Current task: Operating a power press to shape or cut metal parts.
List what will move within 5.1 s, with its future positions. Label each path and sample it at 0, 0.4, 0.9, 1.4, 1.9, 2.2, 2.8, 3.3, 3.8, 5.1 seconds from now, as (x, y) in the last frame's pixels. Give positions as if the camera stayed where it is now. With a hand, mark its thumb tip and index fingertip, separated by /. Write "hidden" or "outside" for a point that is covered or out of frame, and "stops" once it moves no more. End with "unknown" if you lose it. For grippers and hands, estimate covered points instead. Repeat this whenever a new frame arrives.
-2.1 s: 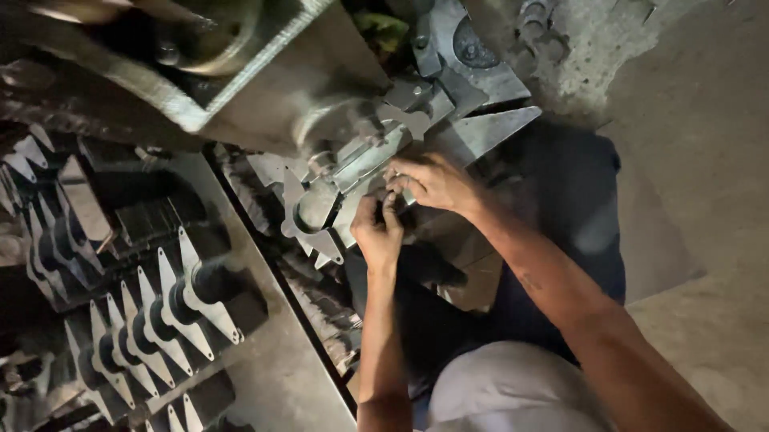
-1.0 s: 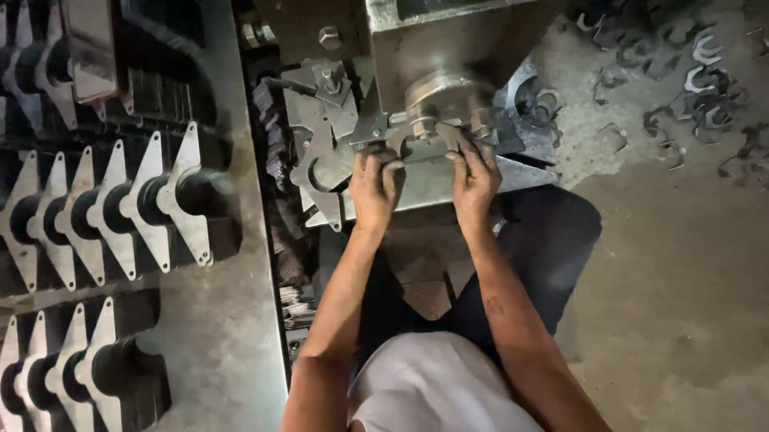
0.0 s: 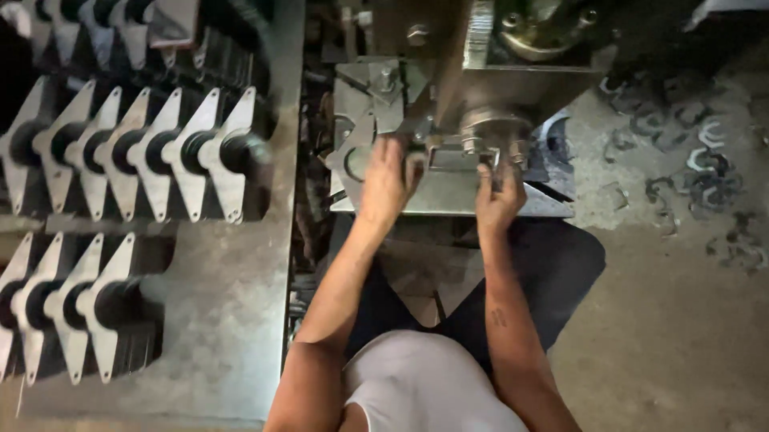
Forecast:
flat winged metal plate: (463, 139) (530, 159) hidden hidden hidden hidden hidden hidden hidden hidden
flat winged metal plate: (338, 160) (328, 143) (403, 167) (410, 150) (420, 155) (431, 164) (421, 158) (439, 152) (442, 153) (450, 150)
left hand: (398, 157)/(394, 143) (323, 142)/(319, 142) (409, 163)/(406, 174) (404, 176)/(398, 184) (411, 195)/(408, 171) (401, 165)/(407, 158) (413, 176)/(414, 178) (423, 184)/(428, 176) (434, 184)/(424, 181) (407, 175)/(397, 169)
right hand: (483, 164)/(498, 151) (571, 155)/(555, 164) (430, 206)/(422, 210) (439, 176)/(432, 188) (481, 167)/(437, 182) (472, 167)/(450, 156) (434, 176)/(426, 166) (433, 184)/(428, 165) (442, 170)/(452, 134) (469, 174)/(475, 161)

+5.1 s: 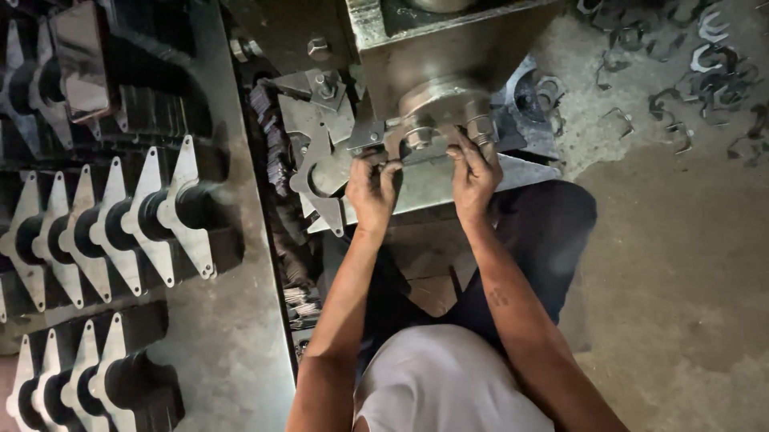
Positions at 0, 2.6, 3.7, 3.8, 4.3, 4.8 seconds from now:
flat winged metal plate: (302, 182) hidden hidden hidden hidden (346, 151)
left hand: (395, 162)/(383, 159) (362, 186)/(364, 183) (352, 184)/(345, 184) (361, 177)/(352, 170) (400, 181)/(373, 163) (342, 146)/(339, 142)
right hand: (455, 148)/(458, 134) (385, 177)/(386, 160) (367, 166)/(361, 168) (371, 158)/(367, 166) (414, 141)/(393, 135) (458, 153)/(432, 133)

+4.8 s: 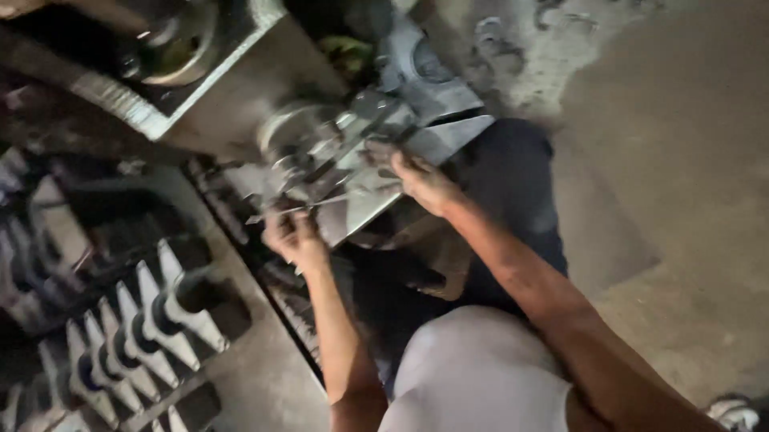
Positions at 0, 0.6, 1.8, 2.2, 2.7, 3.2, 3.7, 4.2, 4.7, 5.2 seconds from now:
flat winged metal plate: (306, 206) (331, 175) (321, 155) (323, 151) (322, 154) (448, 94) hidden hidden hidden hidden
flat winged metal plate: hidden (262, 247) (262, 247) (262, 247) (262, 247) (242, 243) (317, 192) (302, 194) (324, 185) (316, 181)
left hand: (298, 207)/(294, 205) (349, 199)/(350, 191) (337, 188)/(308, 176) (319, 200)/(307, 202) (298, 208)/(284, 209) (251, 251)/(250, 254) (302, 194)/(317, 207) (329, 221)/(326, 226) (323, 201)/(305, 190) (312, 190)/(314, 188)
right hand: (395, 155)/(366, 149) (359, 185)/(347, 183) (359, 163)/(354, 144) (360, 155)/(350, 145) (359, 154)/(361, 138) (438, 83)/(429, 93) (350, 196)/(352, 207) (342, 196)/(349, 209) (350, 167)/(346, 174) (346, 209)/(346, 219)

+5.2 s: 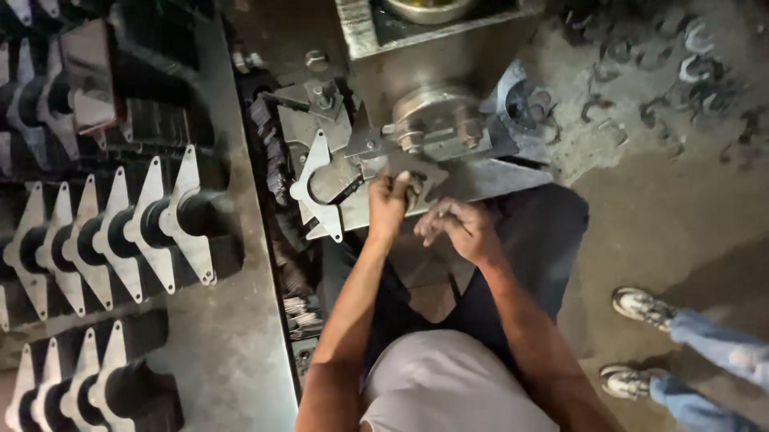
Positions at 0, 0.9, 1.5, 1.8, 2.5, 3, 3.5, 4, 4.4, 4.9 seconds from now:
flat winged metal plate: (415, 172) (439, 167) (455, 148) (429, 141) (427, 142) (575, 146) hidden hidden hidden hidden
flat winged metal plate: (302, 191) (302, 191) (302, 191) (302, 191) (302, 191) (315, 167) (402, 172) (405, 169) (416, 179) (415, 178)
left hand: (405, 176)/(409, 175) (420, 194)/(415, 192) (437, 170)/(444, 152) (404, 187)/(390, 170) (372, 180)/(359, 167) (309, 179)/(310, 181) (392, 175)/(396, 188) (404, 211)/(392, 198) (398, 184)/(396, 176) (407, 198)/(405, 197)
right hand: (439, 214)/(432, 222) (445, 173)/(441, 161) (453, 168)/(468, 152) (459, 166)/(464, 151) (458, 164)/(477, 153) (585, 132)/(553, 136) (427, 192)/(423, 212) (466, 169)/(411, 201) (459, 176)/(439, 163) (441, 185)/(427, 181)

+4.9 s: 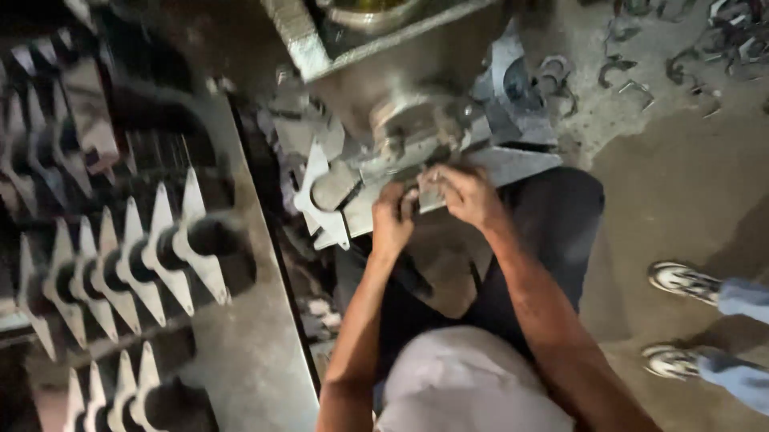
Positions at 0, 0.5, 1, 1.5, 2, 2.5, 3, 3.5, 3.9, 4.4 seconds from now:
flat winged metal plate: (415, 174) (413, 168) (414, 139) (408, 140) (408, 133) (539, 136) hidden hidden hidden hidden
flat winged metal plate: (304, 202) (304, 202) (304, 202) (304, 202) (304, 202) (293, 185) (373, 179) (362, 169) (393, 182) (403, 167)
left hand: (410, 194)/(408, 193) (419, 197)/(416, 184) (409, 180)/(399, 161) (383, 183)/(373, 187) (357, 190)/(341, 183) (290, 189)/(294, 199) (371, 180)/(379, 192) (381, 193)/(379, 197) (396, 188)/(378, 169) (401, 182)/(406, 175)
right hand: (440, 177)/(426, 175) (435, 171)/(455, 134) (443, 173)/(455, 157) (446, 155)/(444, 140) (441, 155)/(449, 141) (518, 128)/(516, 144) (412, 192)/(409, 210) (406, 179)/(403, 198) (457, 163)/(427, 185) (431, 195)/(423, 201)

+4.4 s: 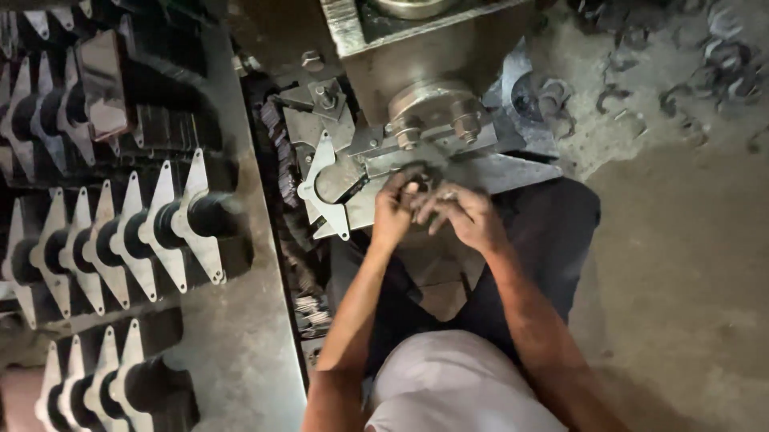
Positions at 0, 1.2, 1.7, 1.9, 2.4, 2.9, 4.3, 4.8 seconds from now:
flat winged metal plate: (421, 168) (437, 152) (426, 154) (427, 156) (428, 154) hidden hidden hidden
flat winged metal plate: (309, 190) (309, 190) (309, 190) (309, 190) (309, 190) (313, 219) (384, 177) (390, 188)
left hand: (413, 183)/(418, 177) (427, 176)/(424, 157) (396, 188)/(388, 188) (396, 186)/(388, 187) (351, 198)/(342, 191) (318, 216)/(307, 215) (393, 205)/(379, 198) (380, 180)/(379, 172)
right hand: (443, 198)/(435, 203) (457, 174)/(471, 152) (465, 168)/(462, 150) (468, 166)/(464, 153) (459, 170)/(469, 158) (493, 183)/(470, 196) (431, 178)/(416, 201) (453, 170)/(428, 155)

